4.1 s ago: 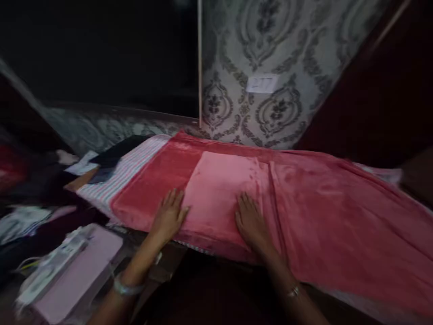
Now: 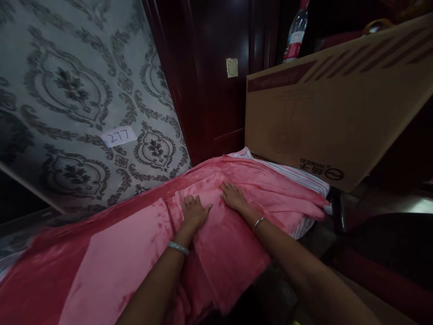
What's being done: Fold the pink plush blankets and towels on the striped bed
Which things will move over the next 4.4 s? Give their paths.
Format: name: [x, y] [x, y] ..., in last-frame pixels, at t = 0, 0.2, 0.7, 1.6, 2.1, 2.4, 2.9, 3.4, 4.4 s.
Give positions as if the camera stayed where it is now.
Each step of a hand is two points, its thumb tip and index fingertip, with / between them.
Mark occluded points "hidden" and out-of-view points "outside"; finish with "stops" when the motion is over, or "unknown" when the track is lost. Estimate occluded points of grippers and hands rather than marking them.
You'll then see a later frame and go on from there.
small pink plush blanket: [175, 248] [175, 248] [175, 248] [175, 248] [175, 248] [175, 248] [175, 248] [175, 248] [180, 262]
left hand: [209, 205]/[196, 197] [208, 196]/[203, 186] [208, 195]/[197, 189] [249, 229]/[238, 211] [234, 256]/[225, 229] [260, 277]/[256, 244] [247, 309]/[237, 257] [214, 231]/[211, 213] [179, 201]/[174, 196]
right hand: [223, 193]/[220, 186] [219, 181]/[215, 176] [214, 187]/[211, 182] [241, 208]/[235, 198] [241, 207]/[236, 198] [241, 207]/[236, 197] [241, 207]/[237, 198] [236, 200]/[233, 189] [218, 196]/[216, 188]

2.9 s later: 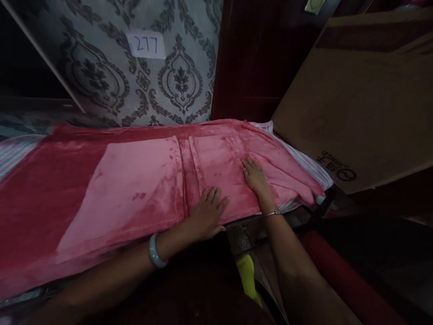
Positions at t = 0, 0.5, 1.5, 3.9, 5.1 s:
small pink plush blanket: [173, 182] [173, 182] [179, 190] [144, 198] [141, 190]
left hand: [224, 230]/[228, 200] [216, 176]/[217, 163] [190, 142]/[186, 137] [71, 171]/[103, 174] unknown
right hand: [244, 168]/[243, 160] [242, 162]/[243, 151] [226, 152]/[226, 146] [91, 180]/[96, 174] [168, 172]/[169, 167]

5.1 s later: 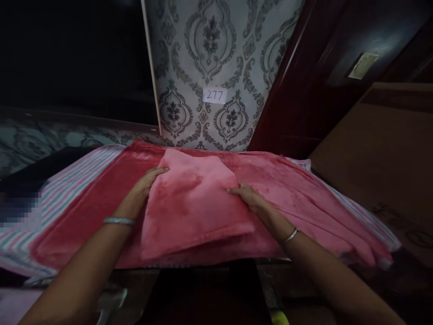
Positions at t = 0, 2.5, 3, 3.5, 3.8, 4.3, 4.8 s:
small pink plush blanket: [196, 200] [204, 174] [190, 196] [197, 198] [196, 200] [196, 200] [198, 191]
right hand: [227, 190]/[224, 185] [271, 165]/[263, 162] [241, 201]/[239, 191] [245, 213]/[241, 198] [241, 216]/[240, 199] [241, 187]/[235, 183] [235, 174]/[232, 173]

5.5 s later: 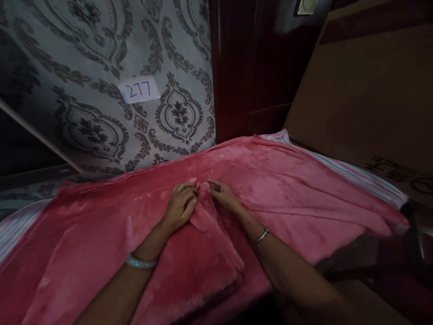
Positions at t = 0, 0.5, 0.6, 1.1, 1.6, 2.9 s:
small pink plush blanket: [142, 253] [140, 255] [140, 254] [142, 253] [142, 253] [167, 258]
left hand: [196, 199]/[200, 201] [194, 196]/[194, 202] [192, 194]/[192, 202] [189, 191]/[188, 200] [191, 193]/[194, 197] [190, 189]/[188, 190]
right hand: [206, 191]/[203, 182] [207, 190]/[209, 185] [206, 191]/[208, 186] [200, 191]/[199, 194] [194, 199]/[197, 206] [204, 213]/[205, 215]

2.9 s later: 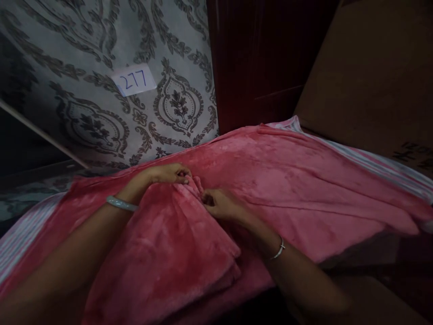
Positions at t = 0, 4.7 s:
small pink plush blanket: [162, 251] [140, 259]
left hand: [189, 182]/[187, 183] [182, 203]/[193, 197]
right hand: [202, 206]/[204, 209] [197, 180]/[195, 180]

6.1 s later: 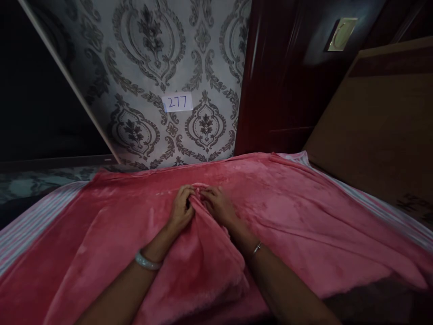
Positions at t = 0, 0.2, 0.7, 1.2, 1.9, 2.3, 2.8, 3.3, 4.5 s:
left hand: [192, 203]/[197, 197] [192, 201]/[195, 197] [195, 202]/[202, 198] [193, 200]/[198, 196] [203, 202]/[204, 187] [209, 208]/[214, 195] [202, 204]/[202, 193] [146, 206]/[143, 201] [134, 216]/[134, 205]
right hand: [203, 200]/[197, 195] [200, 200]/[194, 194] [199, 201]/[194, 199] [208, 210]/[204, 213] [225, 189]/[222, 193] [212, 196]/[207, 185] [203, 220]/[204, 196] [194, 203]/[199, 189] [201, 209]/[204, 193]

